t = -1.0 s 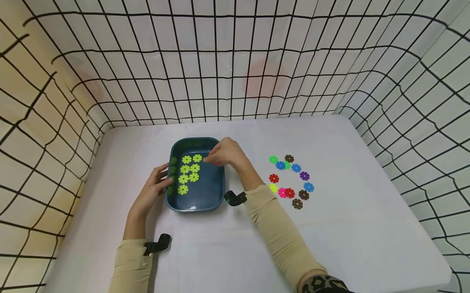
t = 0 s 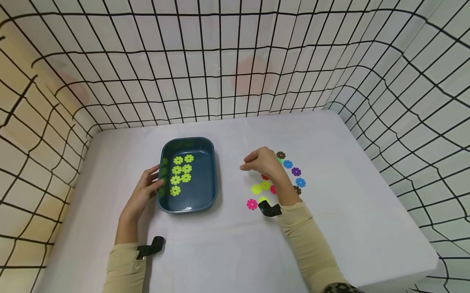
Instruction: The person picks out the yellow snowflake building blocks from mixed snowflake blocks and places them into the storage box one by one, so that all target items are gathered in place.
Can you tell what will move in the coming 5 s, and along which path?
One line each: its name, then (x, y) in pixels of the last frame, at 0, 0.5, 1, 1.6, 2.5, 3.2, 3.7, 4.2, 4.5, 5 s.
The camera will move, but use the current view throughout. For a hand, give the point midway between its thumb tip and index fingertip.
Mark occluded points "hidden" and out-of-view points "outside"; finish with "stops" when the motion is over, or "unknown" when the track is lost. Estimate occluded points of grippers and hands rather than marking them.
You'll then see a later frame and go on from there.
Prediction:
yellow snowflake block: (256, 189) (256, 189) (256, 189) (255, 189) (254, 188) (257, 187) (247, 177) (230, 164) (219, 159) (201, 159)
right hand: (246, 164) (254, 173) (255, 187) (256, 189) (257, 188) (258, 185) (251, 174) (234, 160) (223, 157) (205, 155)

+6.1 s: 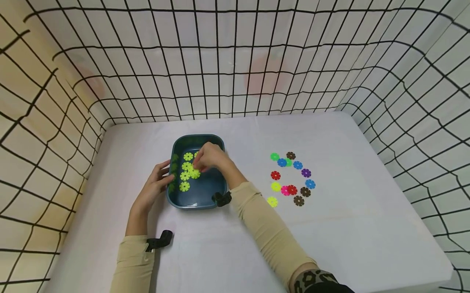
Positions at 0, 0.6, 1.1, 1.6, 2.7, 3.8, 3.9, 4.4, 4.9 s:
yellow snowflake block: (195, 173) (195, 179) (195, 183) stops
right hand: (197, 167) (199, 175) (199, 178) (197, 174) (220, 162) (279, 177) (281, 179) (282, 188) (279, 186)

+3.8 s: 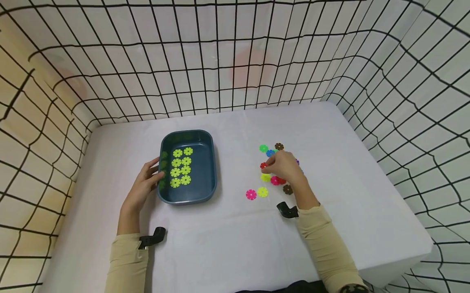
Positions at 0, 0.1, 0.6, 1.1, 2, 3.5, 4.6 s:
yellow snowflake block: (266, 177) (266, 177) (266, 177) (264, 176) (264, 176) (228, 151) (191, 144)
right hand: (267, 168) (269, 171) (271, 179) (268, 177) (267, 176) (234, 148) (197, 140)

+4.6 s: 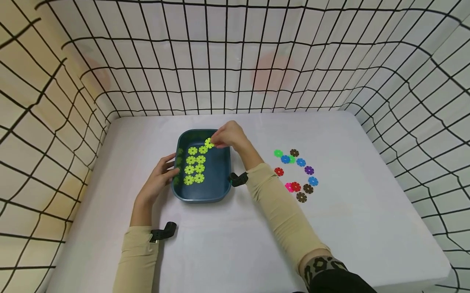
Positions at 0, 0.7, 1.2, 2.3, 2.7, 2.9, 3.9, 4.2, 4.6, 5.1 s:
yellow snowflake block: (209, 143) (209, 147) (213, 150) stops
right hand: (215, 140) (218, 143) (218, 144) (210, 143) (214, 144) (223, 142) (262, 154) (269, 161) (274, 168) (276, 178)

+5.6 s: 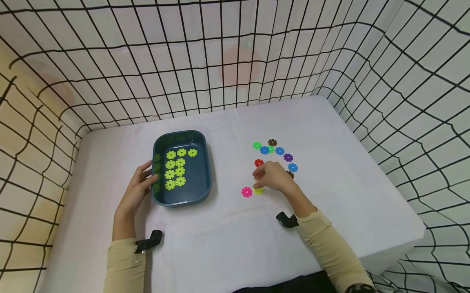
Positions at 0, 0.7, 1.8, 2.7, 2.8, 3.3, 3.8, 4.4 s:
yellow snowflake block: (258, 190) (256, 187) (249, 176) (217, 159) (211, 158) (191, 154) (188, 153) (182, 156)
right hand: (257, 182) (259, 188) (252, 173) (221, 155) (216, 154) (196, 150) (193, 150) (187, 151)

